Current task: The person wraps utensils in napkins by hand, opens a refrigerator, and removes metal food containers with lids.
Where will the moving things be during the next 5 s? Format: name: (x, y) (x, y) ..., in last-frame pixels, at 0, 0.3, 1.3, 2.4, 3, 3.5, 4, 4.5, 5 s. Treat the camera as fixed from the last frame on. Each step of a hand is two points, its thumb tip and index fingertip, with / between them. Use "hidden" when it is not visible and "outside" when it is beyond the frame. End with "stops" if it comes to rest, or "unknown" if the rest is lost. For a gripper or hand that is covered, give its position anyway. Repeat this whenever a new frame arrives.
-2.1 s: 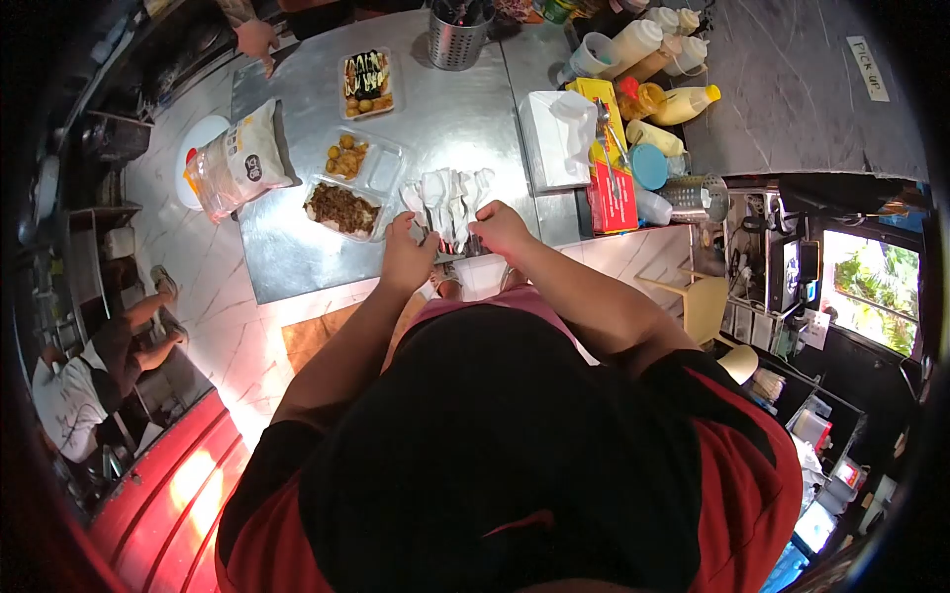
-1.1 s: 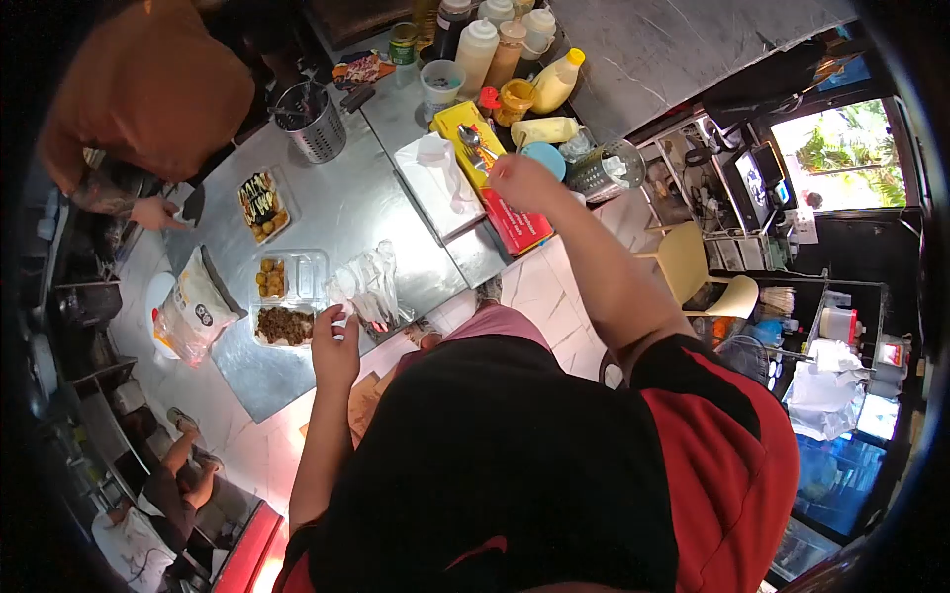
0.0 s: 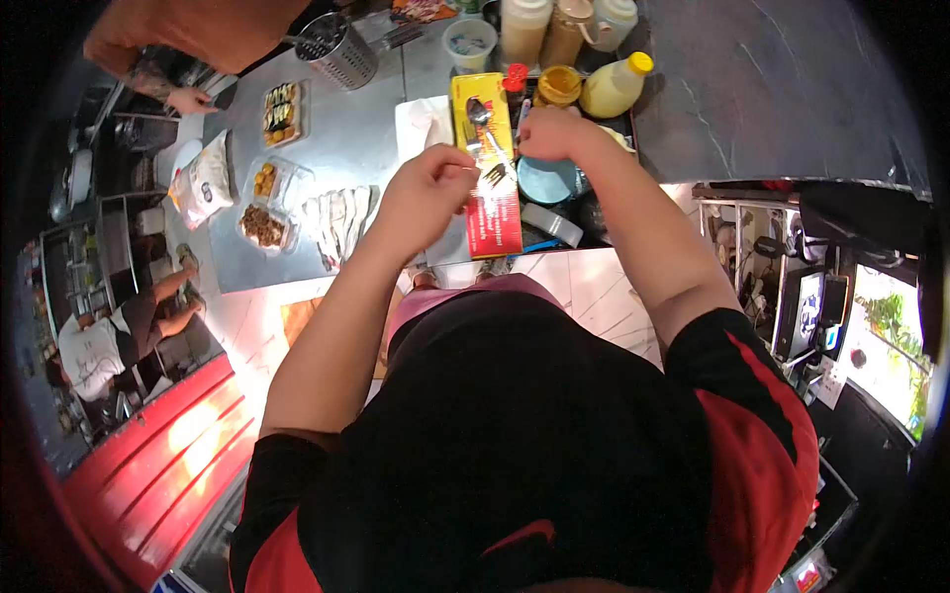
metal spoon and fork: (485, 130) (485, 130) (483, 138) (390, 221) (310, 240) (293, 227) (300, 201) (311, 188) hidden
white paper napkin: hidden hidden hidden hidden hidden (420, 122) (432, 131) (356, 157) (350, 206)
left hand: (473, 179)/(474, 168) (479, 147)/(455, 135) (477, 142)/(465, 147) (380, 229)/(400, 242) (303, 249)/(313, 267) (288, 237)/(296, 254) (296, 214)/(299, 228) (315, 195)/(319, 211) (319, 197)/(334, 187)
right hand: (526, 150)/(532, 145) (509, 158)/(523, 152) (501, 173)/(504, 167) (386, 198)/(393, 199) (304, 230)/(312, 233) (412, 136)/(448, 139) (434, 115)/(453, 117) (352, 122)/(364, 119) (377, 186)/(385, 177)

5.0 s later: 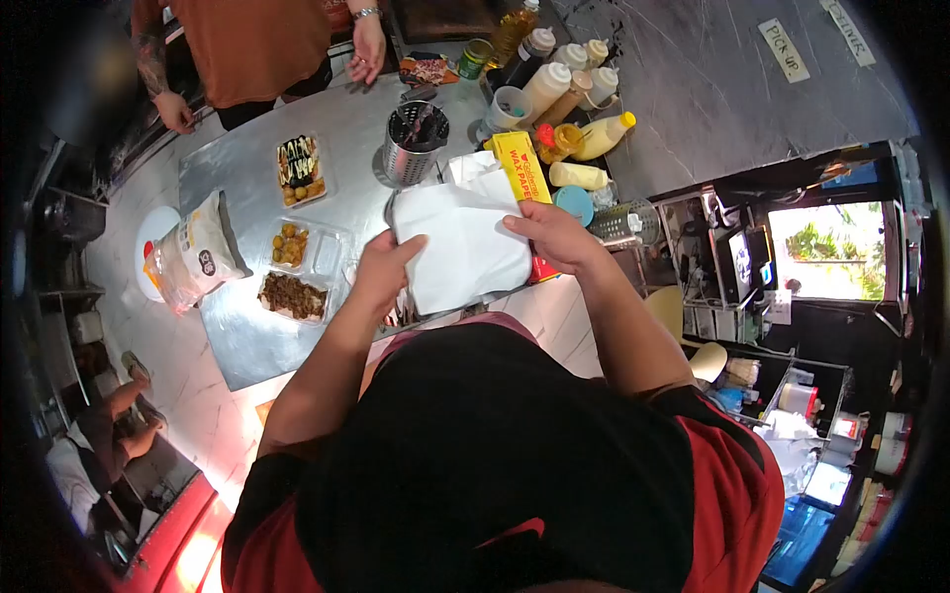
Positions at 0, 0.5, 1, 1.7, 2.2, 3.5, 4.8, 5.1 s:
white paper napkin: (462, 245) (362, 285) (382, 271) (414, 274) (414, 281) (413, 234) (417, 243) (422, 255)
white paper napkin: (478, 170) (492, 177) (509, 191) (417, 266) (418, 274) (416, 227) (420, 240) (424, 251)
left hand: (423, 239)/(426, 231) (342, 278)/(347, 261) (346, 261)/(369, 253) (362, 264)/(390, 253) (372, 267)/(388, 254) (405, 278)/(418, 326) (428, 307)/(423, 268) (425, 314)/(421, 273)
right hand: (505, 220)/(493, 216) (490, 166)/(502, 164) (497, 186)/(494, 179) (457, 249)/(450, 237) (456, 262)/(455, 248) (441, 254)/(430, 221) (454, 253)/(447, 223) (467, 248)/(461, 223)

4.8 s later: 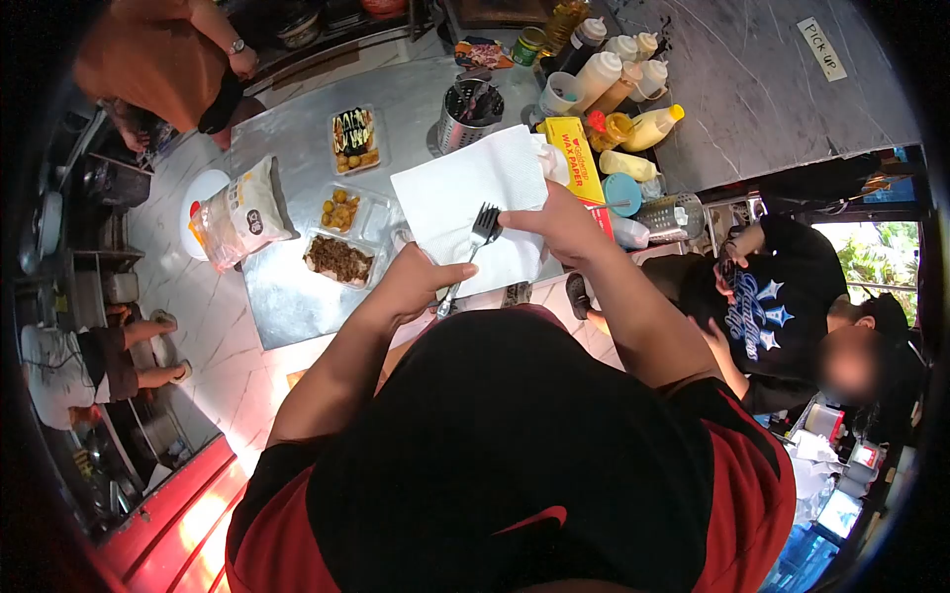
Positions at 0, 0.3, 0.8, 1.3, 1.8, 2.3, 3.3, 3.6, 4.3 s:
metal spoon and fork: (473, 248) (472, 248) (437, 301) (439, 304) hidden hidden hidden hidden hidden
white paper napkin: (469, 208) (473, 220) (452, 233) (458, 236) (462, 236) (472, 243) (503, 279) (500, 280) (497, 266)
white paper napkin: (472, 205) (475, 216) (454, 230) (460, 235) (463, 234) (474, 243) (505, 279) (502, 280) (498, 266)
left hand: (475, 269)/(472, 233) (471, 275)/(471, 238) (467, 268)/(472, 236) (466, 274)/(472, 250) (466, 263)/(466, 253) (474, 265)/(469, 260) (470, 291)/(472, 280) (464, 309)/(464, 301) (485, 256)/(475, 269)
right hand: (504, 218)/(499, 192) (517, 216)/(513, 193) (498, 254)/(500, 239) (489, 236)/(489, 219) (486, 241)/(490, 229) (493, 244)/(491, 233) (507, 252)/(499, 251) (511, 260)/(503, 256) (495, 252)/(493, 233)

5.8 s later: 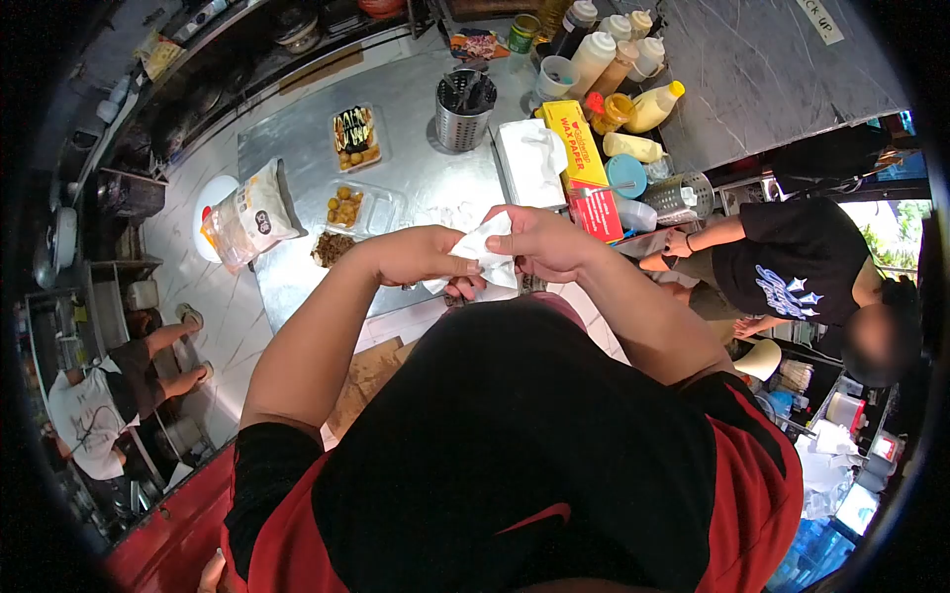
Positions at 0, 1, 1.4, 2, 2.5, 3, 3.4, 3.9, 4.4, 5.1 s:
white paper napkin: (484, 249) (499, 244) (492, 239) (482, 256) (486, 261) (492, 237) (502, 216) (537, 193) (579, 211) (570, 218)
white paper napkin: (485, 249) (499, 244) (492, 239) (482, 256) (486, 261) (492, 237) (502, 216) (537, 193) (579, 211) (570, 218)
left hand: (479, 263)/(484, 269) (492, 258)/(479, 269) (483, 253)/(479, 260) (471, 270)/(465, 277) (489, 265)/(489, 273) (477, 238)/(490, 268) (507, 230)/(501, 250) (528, 212)/(522, 236) (572, 214)/(572, 235) (570, 220)/(570, 241)
right hand: (489, 242)/(476, 231) (516, 249)/(492, 215) (515, 255)/(484, 219) (500, 269)/(474, 242) (482, 256)/(481, 240) (485, 233)/(484, 220) (506, 163)/(500, 190) (538, 134)/(545, 162) (556, 146)/(586, 170) (551, 152)/(583, 176)

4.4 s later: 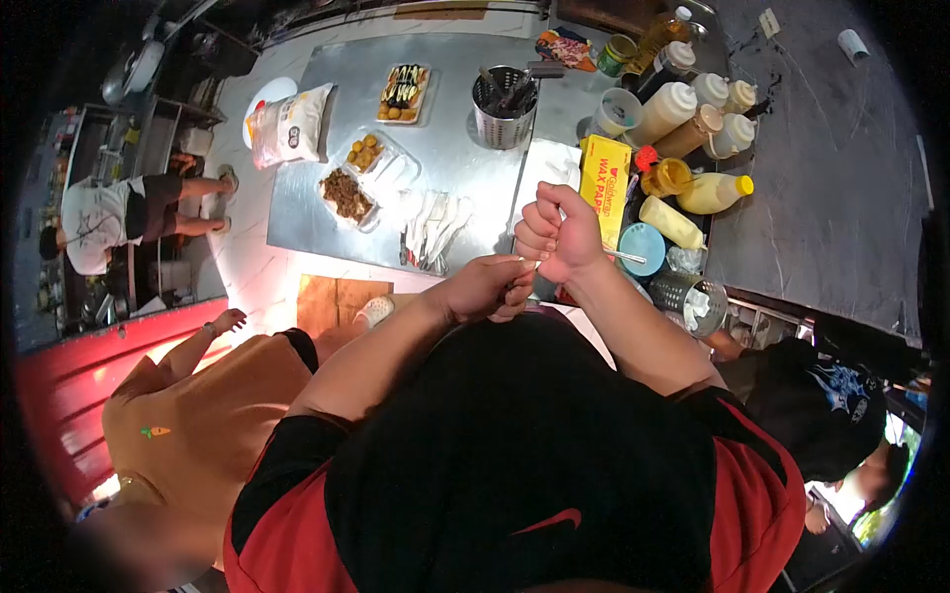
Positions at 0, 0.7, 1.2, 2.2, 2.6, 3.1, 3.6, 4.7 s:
white paper napkin: (536, 262) (529, 265) (475, 240) hidden hidden hidden hidden (584, 271)
white paper napkin: (536, 262) (529, 265) (475, 240) hidden hidden hidden hidden (584, 271)
left hand: (531, 262)/(518, 283) (533, 266)/(524, 287) (483, 247)/(484, 247) (572, 279)/(561, 281) (605, 291)/(589, 295) (609, 301)/(594, 303) (613, 303)/(600, 307) (581, 278)/(573, 276)
right hand: (544, 184)/(566, 223) (542, 188)/(564, 228) (500, 169)/(510, 206) (615, 224)/(610, 258) (641, 239)/(639, 274) (648, 251)/(630, 275) (656, 251)/(660, 285) (605, 206)/(617, 239)

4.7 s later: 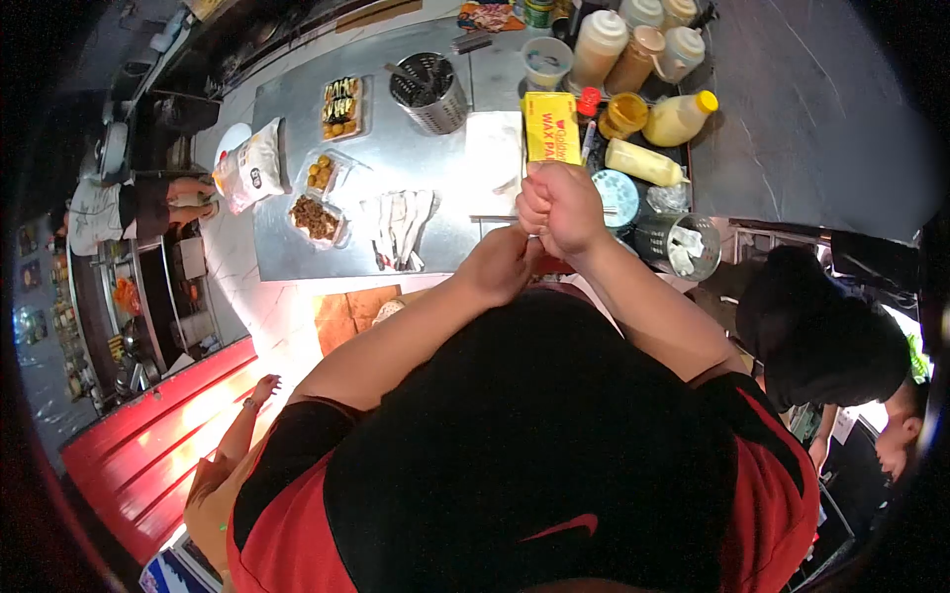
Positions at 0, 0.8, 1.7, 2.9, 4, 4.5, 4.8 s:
white paper napkin: (534, 237) (410, 207) hidden hidden hidden hidden hidden
white paper napkin: (534, 237) (410, 207) hidden hidden hidden hidden hidden
bunch of napkin-wrapped utensils: (398, 227) (398, 227) (403, 221) (395, 210) (494, 200) (525, 210) (520, 209)
left hand: (538, 244)/(534, 244) (406, 231)/(406, 238) (387, 226)/(377, 215) (401, 214)/(406, 192) (510, 239)/(520, 203) (538, 246)/(539, 221) (537, 245)/(537, 221)
right hand: (532, 164)/(554, 196) (395, 208)/(407, 201) (417, 215)/(449, 204) (404, 201)/(416, 206) (519, 217)/(532, 195) (681, 262)/(677, 248) (664, 298)/(666, 249)

